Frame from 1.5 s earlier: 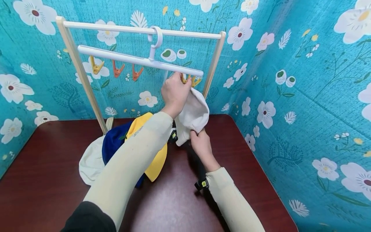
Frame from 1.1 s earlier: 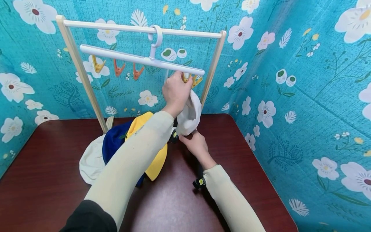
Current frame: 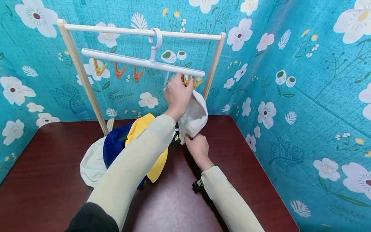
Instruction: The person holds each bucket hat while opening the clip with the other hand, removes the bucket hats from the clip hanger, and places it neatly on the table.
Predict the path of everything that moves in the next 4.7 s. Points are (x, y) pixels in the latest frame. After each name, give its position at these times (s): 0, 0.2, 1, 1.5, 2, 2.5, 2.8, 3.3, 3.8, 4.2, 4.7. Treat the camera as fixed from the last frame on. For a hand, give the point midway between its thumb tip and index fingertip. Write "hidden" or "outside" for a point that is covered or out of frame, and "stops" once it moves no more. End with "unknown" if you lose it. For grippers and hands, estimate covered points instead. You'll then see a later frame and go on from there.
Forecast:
right hand: (192, 140) (191, 140) (191, 140) (192, 141) (192, 142) (193, 143) (193, 143) (192, 144) (192, 147) (193, 148) (195, 149)

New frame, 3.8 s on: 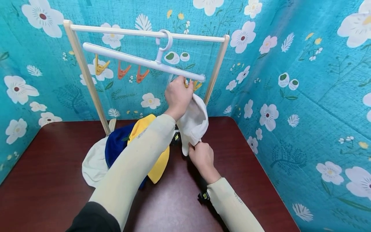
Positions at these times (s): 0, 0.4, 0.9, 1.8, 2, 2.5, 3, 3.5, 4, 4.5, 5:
white bucket hat with black logo: (194, 122) (193, 123) (194, 124) (190, 127) (188, 129) (187, 130) (188, 130) (188, 128) (188, 127) (184, 123) (183, 123)
white clip hanger with colored clips: (157, 65) (157, 65) (157, 65) (157, 65) (157, 65) (157, 65) (158, 64) (164, 66) stops
left hand: (193, 83) (193, 84) (192, 84) (193, 85) (193, 85) (196, 86) (196, 85) (199, 85) (198, 90) (177, 92) (158, 106)

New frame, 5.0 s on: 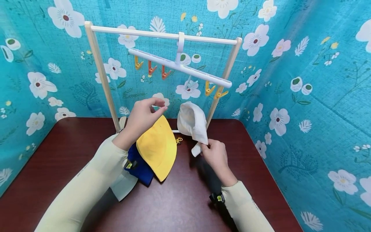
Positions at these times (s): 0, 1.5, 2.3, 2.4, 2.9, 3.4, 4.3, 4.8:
white bucket hat with black logo: (192, 123) (193, 122) (183, 129) (180, 133) (179, 132) (178, 135) (176, 138) (177, 139)
left hand: (169, 106) (138, 141) (141, 142) (141, 142) (143, 143) stops
right hand: (204, 145) (207, 145) (202, 147) (201, 147) (199, 146) (196, 151) (199, 159) (199, 160)

